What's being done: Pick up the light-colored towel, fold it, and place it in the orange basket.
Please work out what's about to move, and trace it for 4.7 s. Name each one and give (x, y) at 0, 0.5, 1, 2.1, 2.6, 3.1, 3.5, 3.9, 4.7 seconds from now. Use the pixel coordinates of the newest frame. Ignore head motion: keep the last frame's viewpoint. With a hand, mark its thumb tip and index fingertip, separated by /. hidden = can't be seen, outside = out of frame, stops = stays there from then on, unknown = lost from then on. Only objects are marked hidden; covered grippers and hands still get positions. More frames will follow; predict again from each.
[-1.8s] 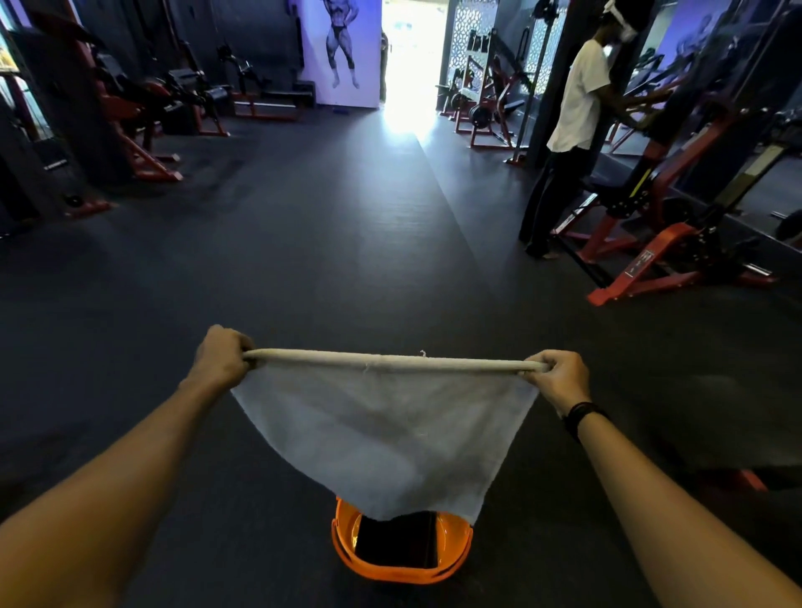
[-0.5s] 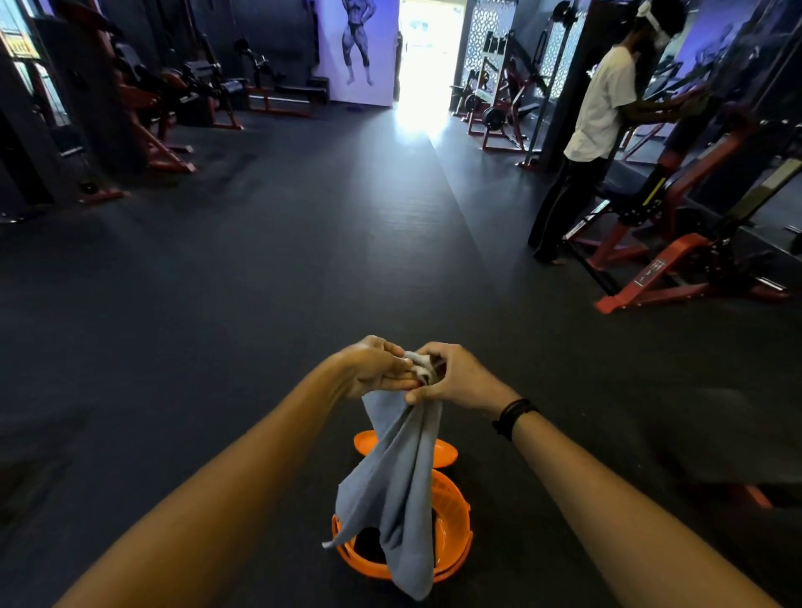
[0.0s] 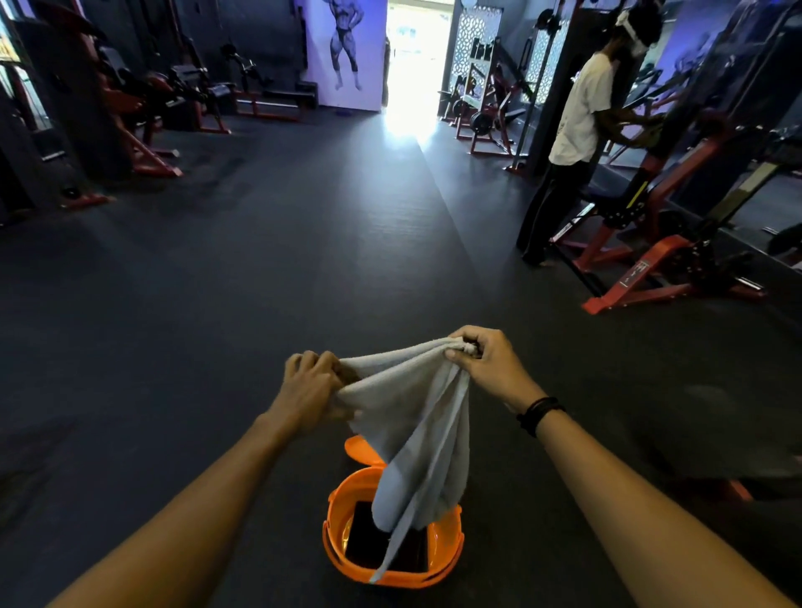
light grey towel: (416, 426) (394, 414) (420, 387) (433, 377) (455, 389) (463, 365) (458, 377) (428, 382) (408, 458)
left hand: (360, 404)/(347, 386) (359, 349)/(358, 337) (385, 361)/(375, 349) (382, 325)/(366, 300) (400, 379)/(388, 369) (367, 352)/(373, 351) (362, 349)/(373, 340) (345, 378)/(349, 371) (344, 466)/(348, 467)
right hand: (451, 353)/(450, 349) (485, 376)/(484, 371) (473, 358)/(458, 344) (488, 345)/(495, 329) (497, 387)/(480, 355) (510, 326)/(495, 326) (503, 362)/(482, 344) (462, 367)/(455, 354) (421, 480)/(427, 472)

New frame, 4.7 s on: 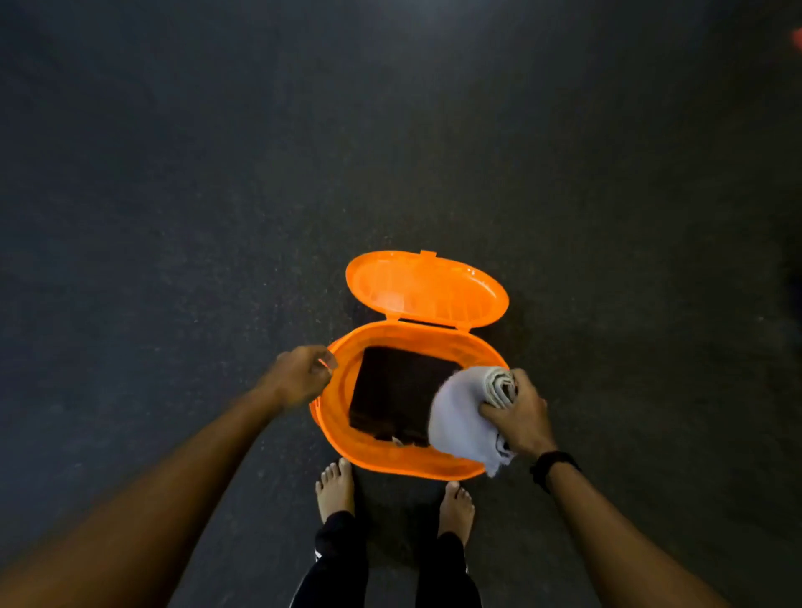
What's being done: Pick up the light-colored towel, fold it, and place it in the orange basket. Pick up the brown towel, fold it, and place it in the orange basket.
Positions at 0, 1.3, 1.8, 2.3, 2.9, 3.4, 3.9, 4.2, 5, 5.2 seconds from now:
light grey towel: (469, 416) (404, 459) (404, 459) hidden hidden hidden hidden hidden hidden hidden
left hand: (325, 370)/(335, 367) (195, 259)/(109, 163) unknown
right hand: (481, 408)/(493, 386) (509, 140)/(541, 60) unknown

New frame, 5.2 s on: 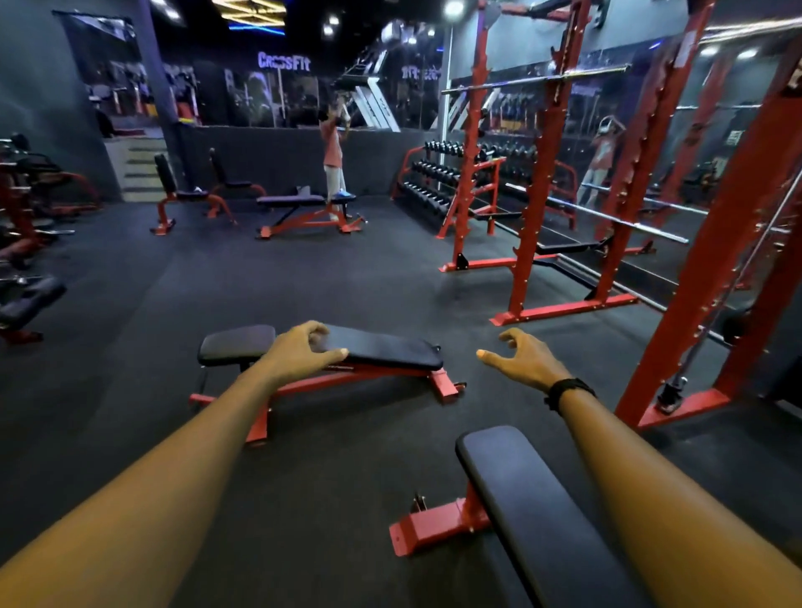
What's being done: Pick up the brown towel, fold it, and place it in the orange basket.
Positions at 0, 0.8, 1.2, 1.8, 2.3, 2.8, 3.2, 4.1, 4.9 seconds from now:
left hand: (347, 353)/(331, 334) (407, 226)/(405, 221) (454, 222)/(455, 218) (552, 218)/(555, 215) (642, 237)/(649, 237) (720, 271)/(731, 274) outside outside outside
right hand: (477, 353)/(501, 339) (486, 244)/(510, 247) (512, 241)/(536, 250) (604, 240)/(632, 250) (689, 259)/(718, 275) (763, 290)/(793, 313) outside outside outside

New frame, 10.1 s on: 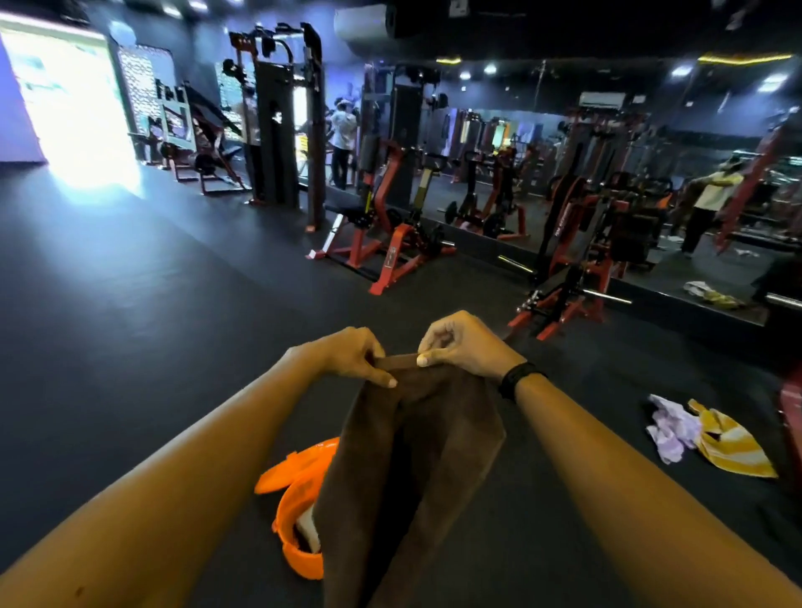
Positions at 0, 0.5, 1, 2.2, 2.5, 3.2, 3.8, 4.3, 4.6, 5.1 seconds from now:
brown towel: (403, 470) (395, 351) (366, 308) (352, 292) (346, 294) (347, 302) (351, 312) (353, 248) (359, 289) (357, 316)
left hand: (393, 377)/(381, 378) (353, 265)/(341, 287) (313, 226)/(323, 234) (306, 208)/(313, 206) (272, 234)/(274, 237) (270, 250)/(274, 249) (302, 273)/(292, 273) (351, 235)/(318, 244) (327, 236)/(316, 247) (313, 279)/(308, 281)
right hand: (415, 359)/(420, 355) (426, 290)/(429, 293) (384, 257)/(387, 249) (350, 253)/(348, 253) (351, 242)/(351, 245) (359, 256)/(356, 252) (360, 254)/(362, 251) (373, 228)/(355, 234) (367, 233)/(349, 244) (366, 250)/(357, 263)

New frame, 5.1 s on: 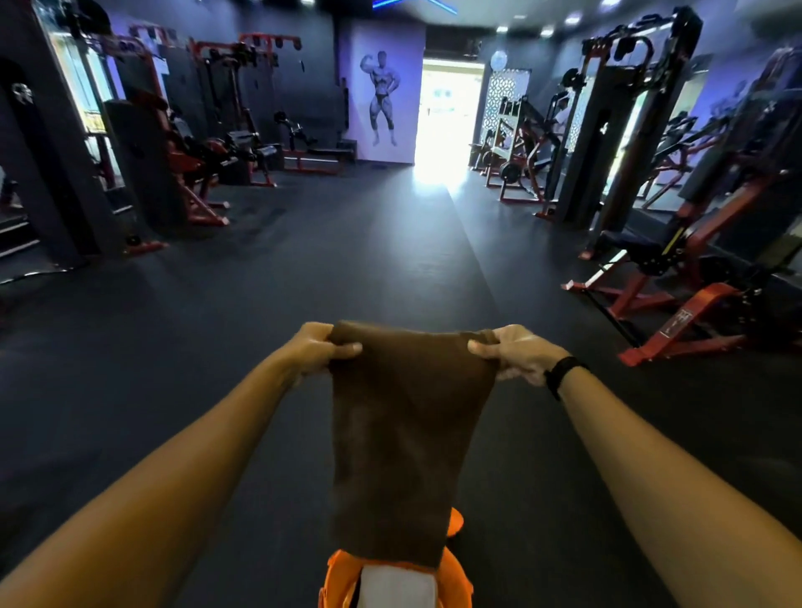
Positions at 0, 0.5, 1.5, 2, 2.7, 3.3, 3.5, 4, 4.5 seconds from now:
brown towel: (401, 432) (406, 393) (417, 409) (428, 314) (417, 398) (422, 387) (425, 394) (424, 446) (438, 523)
left hand: (364, 349)/(364, 347) (354, 311)/(358, 306) (361, 327)/(354, 323) (389, 306)/(379, 300) (363, 364)/(351, 320) (364, 357)/(354, 346) (366, 366)/(355, 355) (361, 421)/(355, 413) (359, 495)/(356, 493)
right hand: (463, 337)/(461, 346) (467, 338)/(459, 319) (474, 335)/(483, 333) (479, 304)/(470, 288) (483, 334)/(476, 317) (466, 370)/(464, 343) (464, 373)/(467, 347) (438, 423)/(437, 396) (442, 515)/(444, 494)

